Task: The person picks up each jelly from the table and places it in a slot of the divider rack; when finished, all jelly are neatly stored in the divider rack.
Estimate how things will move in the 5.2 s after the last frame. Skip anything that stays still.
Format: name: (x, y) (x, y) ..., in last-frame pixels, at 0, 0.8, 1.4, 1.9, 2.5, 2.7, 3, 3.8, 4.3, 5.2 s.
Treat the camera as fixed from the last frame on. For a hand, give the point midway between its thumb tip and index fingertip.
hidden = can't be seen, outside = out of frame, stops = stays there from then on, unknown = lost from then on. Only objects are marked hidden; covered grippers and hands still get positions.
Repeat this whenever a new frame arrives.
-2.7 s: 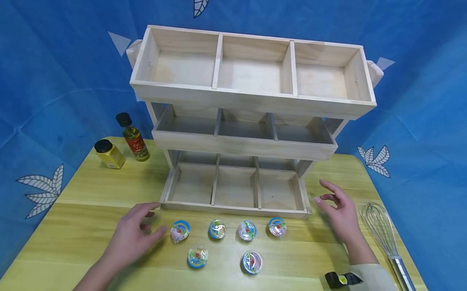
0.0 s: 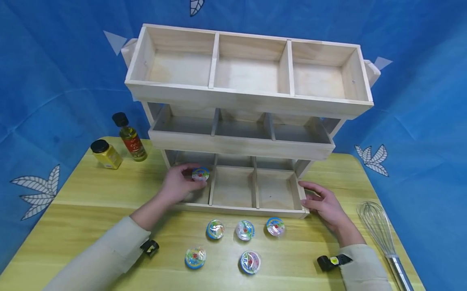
small jelly cup: (195, 258) (195, 258) (195, 258) (195, 258) (195, 258) (195, 258) (195, 257) (194, 257) (191, 234) (197, 194)
left hand: (205, 175) (209, 176) (206, 175) (194, 193) (194, 239) (197, 250) (201, 259) (201, 257) (197, 234) (202, 196)

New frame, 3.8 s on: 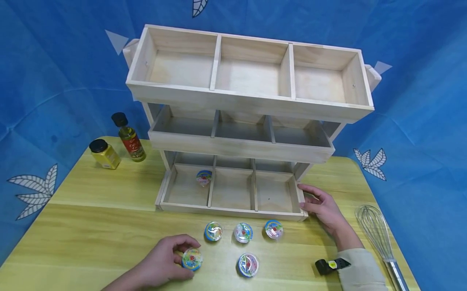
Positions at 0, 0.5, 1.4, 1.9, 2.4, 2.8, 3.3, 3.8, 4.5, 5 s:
small jelly cup: (192, 259) (189, 236) (195, 195) (199, 189) (200, 193) (200, 196) stops
left hand: (199, 259) (196, 236) (201, 197) (205, 190) (205, 193) (205, 195) (202, 195) (198, 193) (205, 215) (213, 228)

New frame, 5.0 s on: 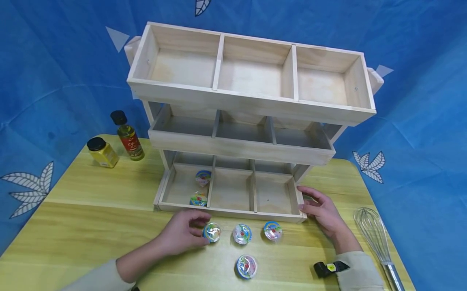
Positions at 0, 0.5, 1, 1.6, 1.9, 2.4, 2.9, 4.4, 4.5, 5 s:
small jelly cup: (212, 233) (213, 233) (214, 232) (213, 231) (220, 226) (231, 201) (241, 186) (242, 181) stops
left hand: (212, 229) (217, 232) (219, 232) (219, 231) (224, 226) (234, 202) (245, 186) (246, 181) stops

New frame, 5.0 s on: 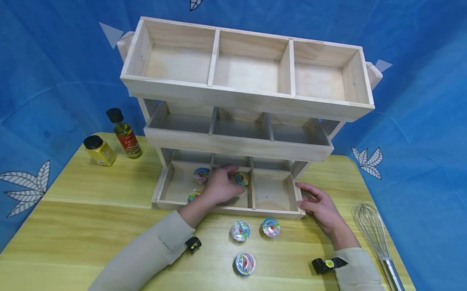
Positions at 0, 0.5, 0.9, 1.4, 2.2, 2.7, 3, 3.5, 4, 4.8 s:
small jelly cup: (240, 231) (240, 231) (240, 231) (240, 231) (241, 233) (237, 233) (239, 222) (240, 193) (242, 196) (242, 200)
left hand: (243, 179) (242, 199) (239, 225) (243, 231) (244, 235) (240, 235) (242, 224) (243, 193) (245, 194) (244, 200)

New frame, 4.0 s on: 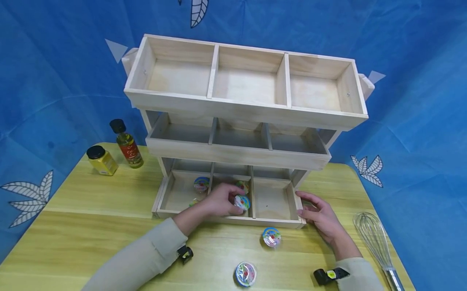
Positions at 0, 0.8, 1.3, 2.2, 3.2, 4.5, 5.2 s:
left hand: (245, 202) (244, 208) (244, 207) (245, 201) (249, 268) (247, 276) (250, 270)

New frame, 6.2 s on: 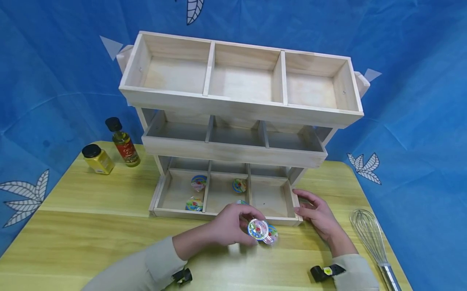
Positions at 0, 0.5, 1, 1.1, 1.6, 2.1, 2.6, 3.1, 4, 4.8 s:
small jelly cup: (258, 230) (265, 210) (276, 194) (278, 192) stops
left hand: (261, 231) (268, 212) (280, 195) (282, 193) (285, 189) (284, 189) (283, 189) (282, 189) (282, 189) (272, 218)

